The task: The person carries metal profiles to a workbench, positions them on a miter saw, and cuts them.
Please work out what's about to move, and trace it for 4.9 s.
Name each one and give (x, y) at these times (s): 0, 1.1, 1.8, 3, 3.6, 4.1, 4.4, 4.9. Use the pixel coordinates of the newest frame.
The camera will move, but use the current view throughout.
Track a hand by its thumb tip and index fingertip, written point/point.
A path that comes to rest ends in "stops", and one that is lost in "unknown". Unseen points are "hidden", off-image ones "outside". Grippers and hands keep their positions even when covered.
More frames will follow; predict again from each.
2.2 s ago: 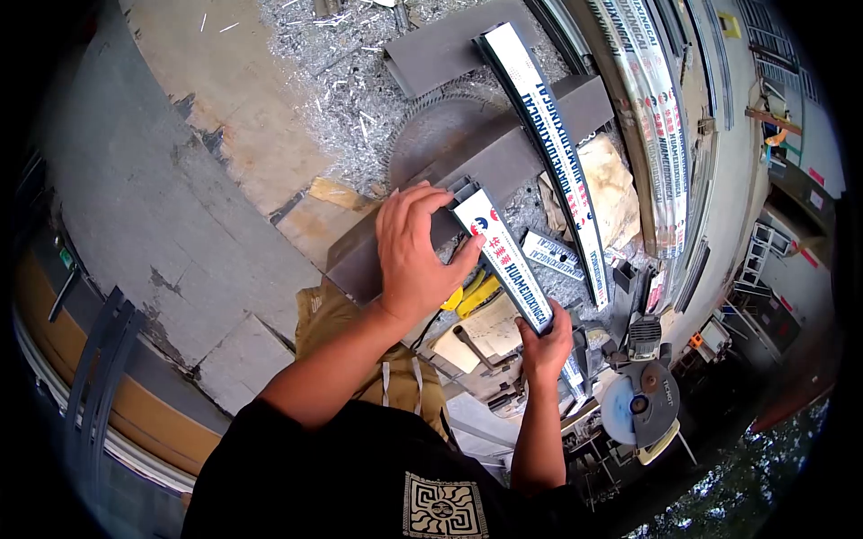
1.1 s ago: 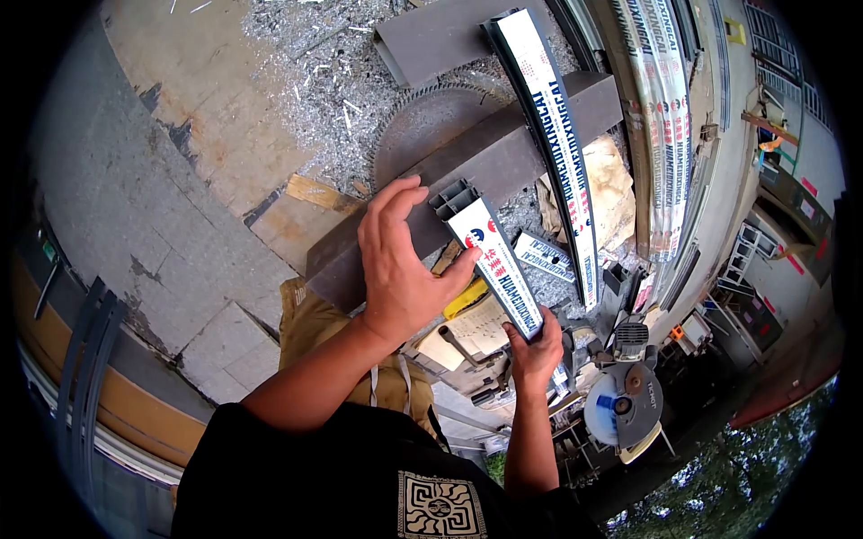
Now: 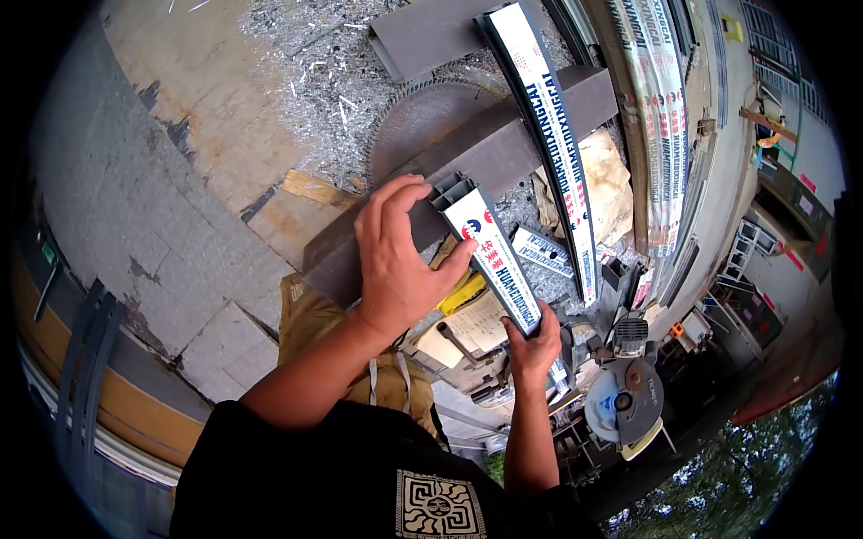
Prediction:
stacked metal profiles with white printed film: (492, 259) (553, 358) (558, 349) (564, 358) (572, 378) (563, 353) (555, 335) (542, 299)
left hand: (461, 241)/(428, 187) (507, 313)/(536, 298) (531, 299)/(561, 290) (550, 363)/(568, 347) (551, 362)/(570, 348) (551, 361)/(569, 348) (551, 360)/(568, 346) (559, 325)/(563, 323)
right hand: (507, 322)/(538, 300) (535, 380)/(562, 370) (568, 379)/(555, 369) (564, 376)/(550, 368) (583, 411)/(576, 406) (564, 370)/(548, 365) stops

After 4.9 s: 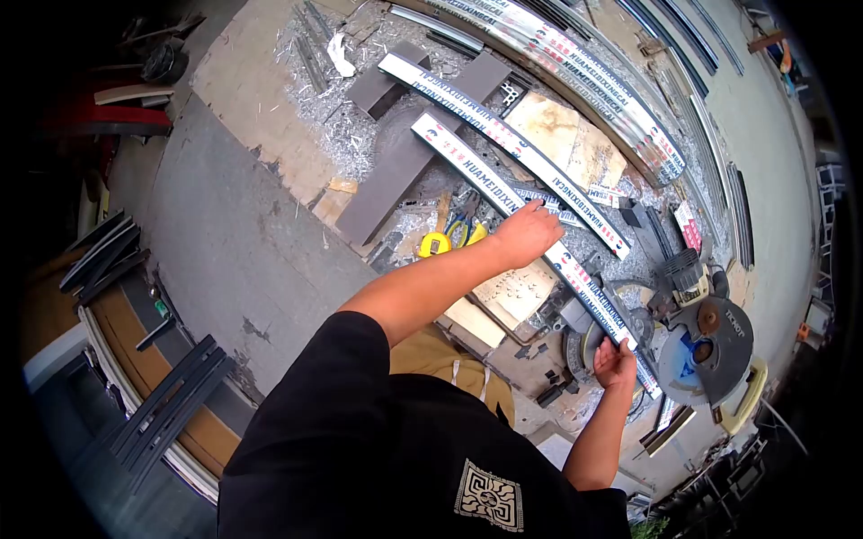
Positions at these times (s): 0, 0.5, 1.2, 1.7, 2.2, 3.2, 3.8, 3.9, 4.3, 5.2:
stacked metal profiles with white printed film: (546, 243) (548, 230) (552, 237) (544, 234) (540, 231) (541, 228) (543, 228) (543, 228) (543, 228) (570, 273)
left hand: (543, 239)/(549, 238) (536, 230)/(535, 229) (537, 232)/(536, 231) (533, 229)/(532, 228) (533, 228)/(533, 228) (534, 227)/(534, 228) (536, 230)/(535, 230) (536, 230)/(535, 230) (536, 229)/(535, 231) (570, 291)/(585, 275)

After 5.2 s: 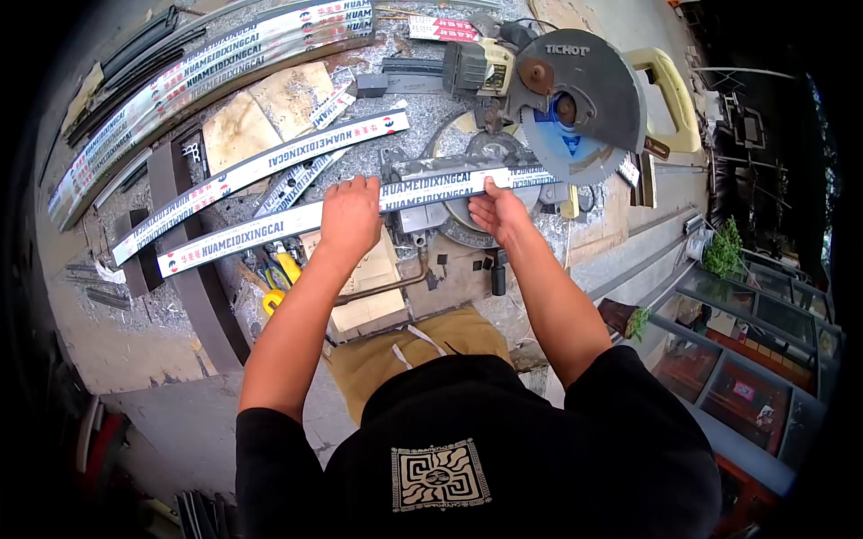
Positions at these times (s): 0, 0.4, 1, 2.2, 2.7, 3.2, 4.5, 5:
stacked metal profiles with white printed film: (364, 202) (413, 190) (463, 190) (391, 195) (394, 196) (397, 194) (390, 201) (405, 196)
miter saw with gray guard and cream handle: (580, 101) (580, 101) (580, 101) (568, 171) (564, 175) (566, 164) (569, 190) (556, 198)
left hand: (375, 219)/(366, 195) (419, 212)/(394, 184) (414, 211)/(393, 179) (414, 212)/(402, 164) (414, 212)/(401, 164) (416, 212)/(403, 164) (419, 218)/(402, 164) (411, 217)/(401, 161)
right hand: (486, 178)/(477, 189) (483, 179)/(470, 193) (609, 168)/(597, 171) (643, 205)/(649, 186) (636, 213)/(642, 194) (650, 193)/(651, 170) (639, 233)/(648, 210) (626, 247)/(637, 225)

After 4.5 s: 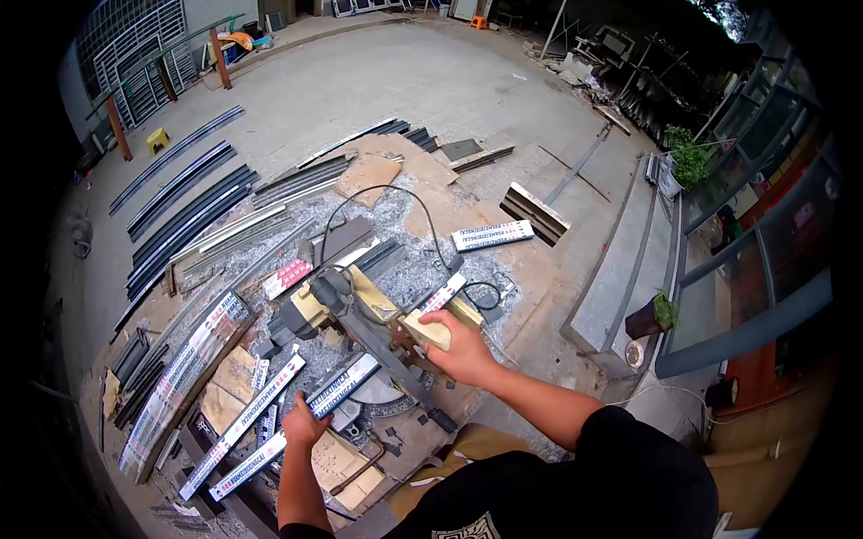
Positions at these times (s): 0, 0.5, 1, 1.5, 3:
stacked metal profiles with white printed film: (305, 419) (315, 410) (314, 410) (296, 423) (241, 416)
miter saw with gray guard and cream handle: (386, 346) (394, 356) (400, 356) (345, 318) (330, 294)
left hand: (330, 419)/(299, 393) (329, 420)/(299, 392) (327, 420)/(295, 390) (329, 418)/(300, 392) (242, 447)/(229, 421)
right hand: (428, 345)/(426, 319) (439, 358)/(437, 332) (446, 369)/(445, 347) (366, 281)/(380, 239) (334, 242)/(353, 208)

